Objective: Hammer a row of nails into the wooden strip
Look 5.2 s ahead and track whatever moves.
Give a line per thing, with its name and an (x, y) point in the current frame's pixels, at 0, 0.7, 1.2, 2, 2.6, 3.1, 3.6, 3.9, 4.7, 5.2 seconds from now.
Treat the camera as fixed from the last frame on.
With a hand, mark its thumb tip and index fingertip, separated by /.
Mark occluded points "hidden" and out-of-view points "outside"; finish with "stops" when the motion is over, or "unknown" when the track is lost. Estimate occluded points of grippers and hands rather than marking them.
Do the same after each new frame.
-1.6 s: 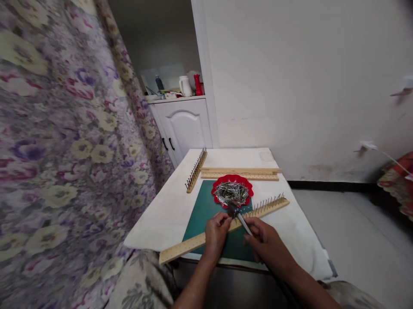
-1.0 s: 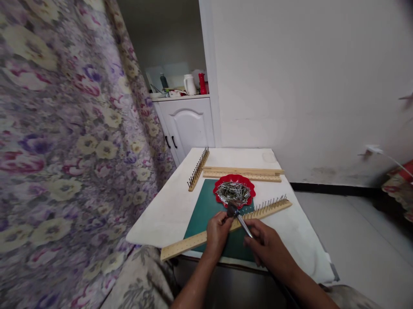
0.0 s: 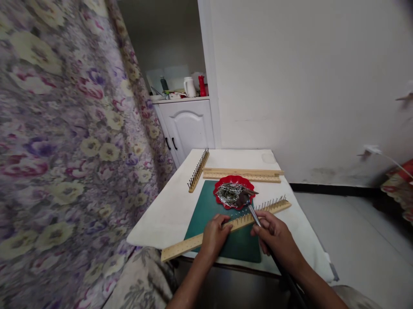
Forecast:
claw hammer: (258, 222) (260, 213) (262, 209) (259, 211) (257, 215) (256, 217) (261, 217) (263, 218) (261, 230) (257, 237)
steel nail: hidden hidden hidden hidden (242, 217) (245, 219) (229, 219) (237, 220) stops
left hand: (230, 226)/(232, 221) (227, 232)/(228, 224) (222, 190)/(226, 190) (221, 190)/(224, 192) (238, 221)/(242, 225) (243, 223)/(241, 219) (228, 218)/(229, 218) (236, 221)/(238, 224) (237, 221)/(239, 224) (237, 222)/(237, 227)
right hand: (254, 226)/(252, 215) (256, 213)/(254, 205) (257, 210)/(255, 203) (253, 211)/(252, 204) (249, 215)/(250, 205) (250, 217)/(249, 208) (254, 217)/(255, 205) (256, 218)/(256, 206) (256, 235)/(251, 220) (254, 245)/(245, 228)

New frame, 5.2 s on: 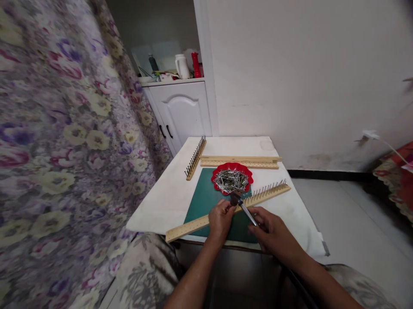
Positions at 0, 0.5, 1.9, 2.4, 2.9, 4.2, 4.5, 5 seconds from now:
claw hammer: (253, 221) (253, 222) (260, 202) (260, 203) (259, 200) (255, 205) stops
steel nail: hidden hidden hidden (222, 176) (226, 184) (227, 207) (228, 204) (232, 203)
left hand: (234, 207)/(233, 212) (233, 207)/(232, 214) (223, 179)/(219, 180) (222, 178)/(221, 181) (226, 187)/(228, 190) (227, 209)/(227, 211) (228, 203)/(228, 206) (230, 203)/(231, 205)
right hand: (251, 228)/(242, 213) (251, 228)/(241, 213) (254, 203)/(252, 194) (254, 202)/(252, 194) (251, 200)/(252, 189) (248, 205)/(249, 193) stops

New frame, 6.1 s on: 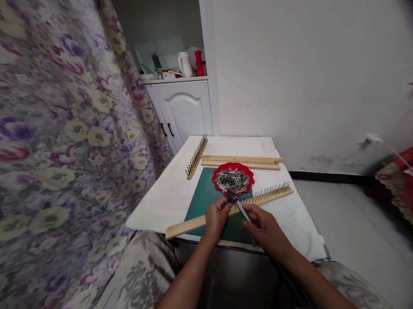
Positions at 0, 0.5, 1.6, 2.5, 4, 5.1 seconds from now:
claw hammer: (248, 219) (250, 215) (256, 203) (256, 203) (257, 206) (250, 220)
steel nail: hidden hidden hidden (240, 206) (230, 206) (231, 207)
left hand: (230, 204)/(232, 205) (230, 204)/(231, 205) (224, 185)/(224, 185) (237, 210)/(240, 214) (229, 207)/(231, 209) (230, 207)/(228, 213)
right hand: (245, 223)/(238, 207) (247, 218)/(243, 205) (252, 205)/(249, 195) (248, 203)/(249, 192) (252, 206)/(251, 196) (247, 227)/(239, 214)

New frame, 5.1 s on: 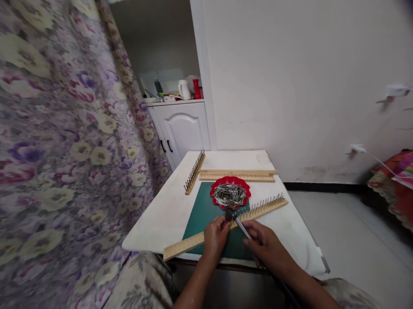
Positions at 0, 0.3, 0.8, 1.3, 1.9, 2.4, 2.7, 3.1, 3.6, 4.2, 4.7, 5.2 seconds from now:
claw hammer: (247, 234) (247, 237) (249, 231) (258, 216) (257, 211) (258, 207) (258, 207) (257, 208) (254, 206) (245, 208) (247, 219) (246, 230)
steel nail: hidden hidden hidden hidden hidden hidden hidden hidden hidden (230, 205) (233, 217) (235, 234)
left hand: (229, 223)/(227, 229) (228, 223)/(227, 230) (228, 223)/(229, 227) (219, 235)/(220, 226) (218, 237)/(218, 226) (218, 190)/(220, 191) (221, 191)/(223, 190) (224, 199)/(228, 197) (226, 200)/(229, 199) (228, 199)/(225, 196) (231, 216)/(227, 214) (234, 241)/(239, 244)
right hand: (245, 241)/(237, 228) (246, 244)/(237, 230) (246, 235)/(241, 224) (253, 216)/(251, 208) (252, 210)/(251, 203) (254, 208)/(253, 201) (253, 208)/(252, 200) (252, 209)/(251, 202) (250, 208)/(249, 201) (237, 207)/(241, 196) (238, 219)/(242, 205) (239, 235)/(238, 218)

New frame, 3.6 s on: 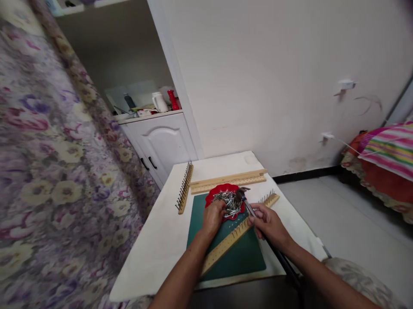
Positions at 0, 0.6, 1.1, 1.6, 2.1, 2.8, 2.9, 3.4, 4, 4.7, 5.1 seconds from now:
claw hammer: (254, 215) (245, 219) (250, 231) (252, 243) (256, 232) (256, 235) (255, 239) (249, 248) (248, 250) (255, 236) (257, 230)
steel nail: hidden (230, 220) (236, 232) (241, 251) (228, 236) (229, 235) (229, 234) (230, 236) (230, 238) (230, 237) hidden
left hand: (224, 212)/(227, 210) (227, 213)/(223, 211) (233, 232)/(229, 230) (242, 259)/(247, 261) (227, 237)/(228, 239) (229, 235)/(230, 236) (229, 234)/(230, 236) (229, 235)/(230, 239) (228, 236)/(230, 239) (228, 236)/(230, 236) (220, 228)/(222, 228)
right hand: (250, 218)/(248, 209) (238, 221)/(240, 206) (241, 234)/(242, 216) (246, 251)/(241, 232) (250, 233)/(248, 221) (251, 239)/(246, 225) (250, 243)/(245, 228) (248, 256)/(238, 240) (247, 258)/(237, 243) (250, 239)/(246, 227) (252, 231)/(248, 221)

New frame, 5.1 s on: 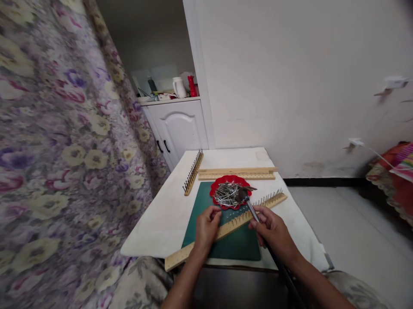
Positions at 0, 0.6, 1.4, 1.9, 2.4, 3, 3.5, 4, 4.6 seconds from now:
claw hammer: (257, 220) (258, 216) (259, 221) (257, 223) (257, 224) (251, 237) (251, 240) (252, 234) (259, 221)
steel nail: hidden hidden (219, 205) (226, 224) (230, 223) (230, 225) (229, 226) (230, 225) hidden
left hand: (220, 213)/(222, 213) (229, 199)/(227, 200) (221, 207)/(220, 204) (226, 225)/(226, 226) (228, 225)/(230, 226) (229, 225)/(230, 229) (229, 225)/(230, 229) (228, 226)/(230, 228) (218, 212)/(221, 214)
right hand: (251, 220)/(249, 210) (253, 217)/(251, 209) (253, 221)/(251, 211) (251, 224)/(249, 214) (251, 226)/(249, 215) (250, 245)/(241, 230) (250, 248)/(239, 232) (249, 239)/(243, 226) (254, 222)/(251, 213)

